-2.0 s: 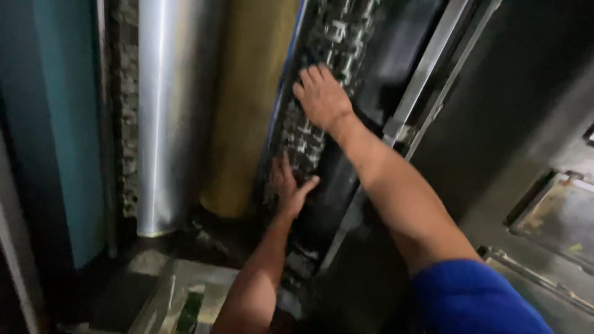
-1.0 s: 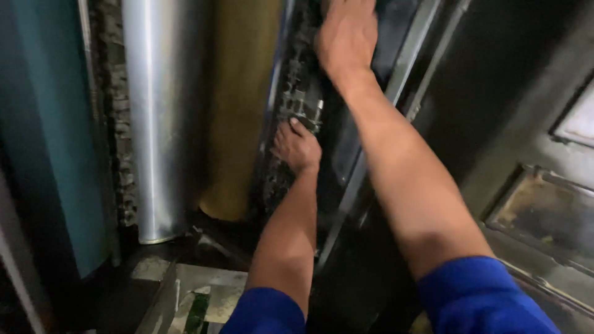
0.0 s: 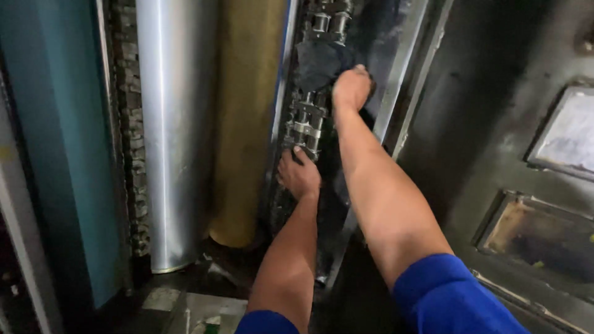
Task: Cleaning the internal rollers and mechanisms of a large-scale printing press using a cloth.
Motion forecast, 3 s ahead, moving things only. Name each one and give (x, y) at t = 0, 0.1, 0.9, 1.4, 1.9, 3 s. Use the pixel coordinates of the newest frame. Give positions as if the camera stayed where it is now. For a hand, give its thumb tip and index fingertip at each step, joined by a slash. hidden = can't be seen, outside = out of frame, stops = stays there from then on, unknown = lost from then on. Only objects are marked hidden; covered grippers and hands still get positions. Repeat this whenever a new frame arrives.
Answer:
dark cleaning cloth: (324, 63) (326, 61) (321, 47) (314, 66) (316, 60) (316, 57)
right hand: (362, 57)/(357, 62) (374, 45)/(371, 50) outside outside outside outside/(346, 13)

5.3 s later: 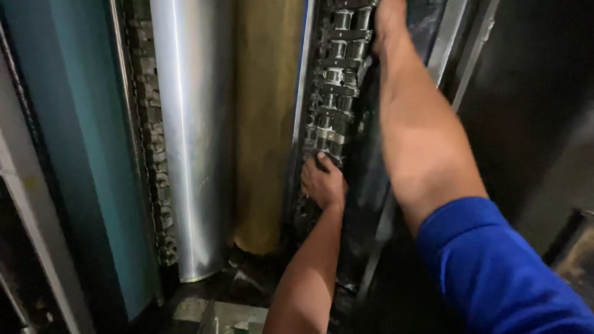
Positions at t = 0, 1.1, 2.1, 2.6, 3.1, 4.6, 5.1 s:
dark cleaning cloth: hidden hidden hidden (359, 64) (363, 62) (349, 111) (353, 99)
left hand: (321, 152)/(312, 156) (319, 155)/(311, 159) (327, 164)/(304, 149) (322, 164)/(299, 150) (322, 166)/(301, 152) (315, 194)/(298, 178) (314, 194)/(296, 178)
right hand: outside (378, 50)/(370, 45) (357, 53)/(334, 57) (351, 58)/(338, 59) (355, 59)/(347, 53) (343, 112)/(344, 107) (348, 94)/(339, 91)

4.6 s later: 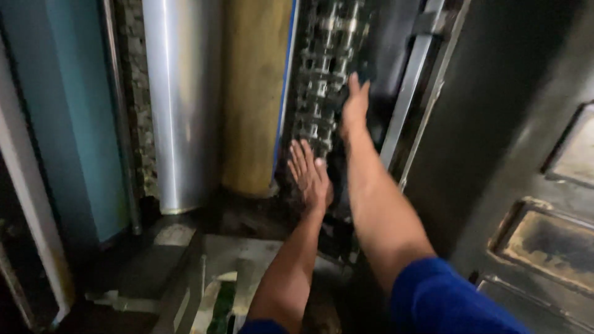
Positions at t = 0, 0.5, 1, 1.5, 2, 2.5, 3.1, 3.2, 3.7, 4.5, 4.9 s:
dark cleaning cloth: (363, 73) (369, 60) (354, 92) (354, 109) (345, 117) (352, 127) (361, 129) (341, 120) (335, 115) (329, 123) (332, 123)
left hand: (318, 157)/(302, 140) (317, 157)/(300, 138) (318, 157)/(300, 139) (317, 158)/(300, 139) (316, 159)/(298, 141) (314, 159)/(299, 140) (268, 218)/(253, 203) (267, 210)/(249, 197) (291, 205)/(280, 188) (282, 203)/(275, 186) (282, 203)/(277, 188)
right hand: (357, 72)/(357, 71) (366, 52)/(355, 51) (366, 86)/(364, 94) (353, 103)/(344, 104) (356, 112)/(338, 108) (352, 127)/(347, 125) (373, 123)/(372, 115) (348, 109)/(351, 97) (341, 106)/(331, 108) (336, 114)/(321, 108) (339, 107)/(321, 104)

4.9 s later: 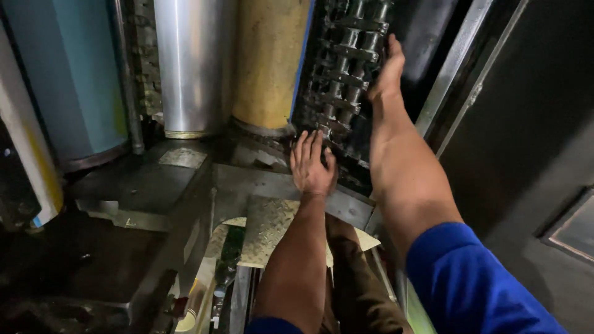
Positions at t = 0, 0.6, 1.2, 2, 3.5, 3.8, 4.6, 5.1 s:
dark cleaning cloth: (382, 57) (392, 37) hidden hidden hidden hidden hidden hidden
right hand: (394, 35)/(370, 32) (409, 29)/(392, 48) (334, 51)/(360, 20) (360, 28)/(370, 26) (397, 29)/(353, 27) (375, 48)/(345, 46) (353, 65)/(336, 72) (362, 75)/(344, 75)

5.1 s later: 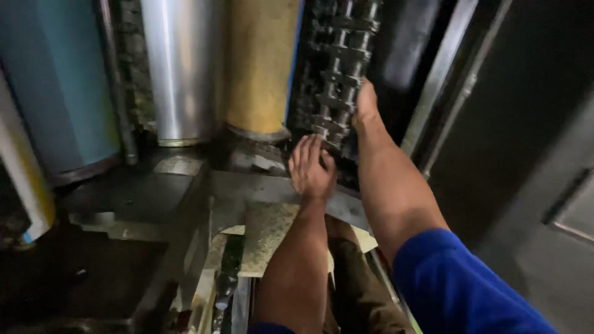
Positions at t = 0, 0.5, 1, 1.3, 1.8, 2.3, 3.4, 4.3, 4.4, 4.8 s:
dark cleaning cloth: hidden hidden hidden hidden hidden (352, 132) (353, 141) (330, 138) (331, 153) (328, 154)
left hand: (323, 150)/(319, 135) (324, 153)/(320, 137) (324, 149)/(321, 133) (327, 152)/(322, 135) (325, 154)/(321, 138) (323, 151)/(320, 136) (320, 154)/(316, 137) (317, 151)/(311, 136) (312, 153)/(313, 138) (312, 155)/(311, 136)
right hand: (364, 67)/(347, 68) (364, 74)/(345, 78) (348, 88)/(331, 96) (361, 92)/(344, 93) (363, 95)/(341, 95) (365, 104)/(352, 115) (345, 147)/(344, 149) (323, 153)/(324, 146) (331, 145)/(333, 140) (339, 146)/(341, 143)

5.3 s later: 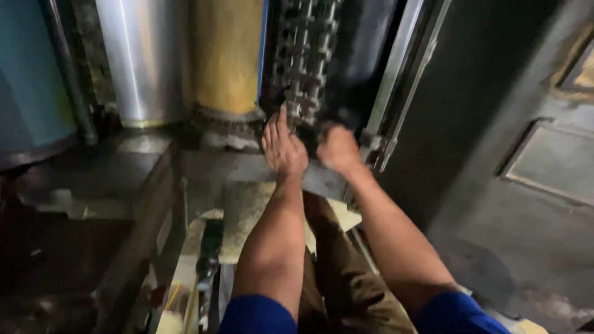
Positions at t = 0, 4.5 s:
dark cleaning cloth: (323, 128) (299, 40)
left hand: (291, 132)/(283, 105) (314, 84)/(310, 58)
right hand: (323, 138)/(324, 126) outside

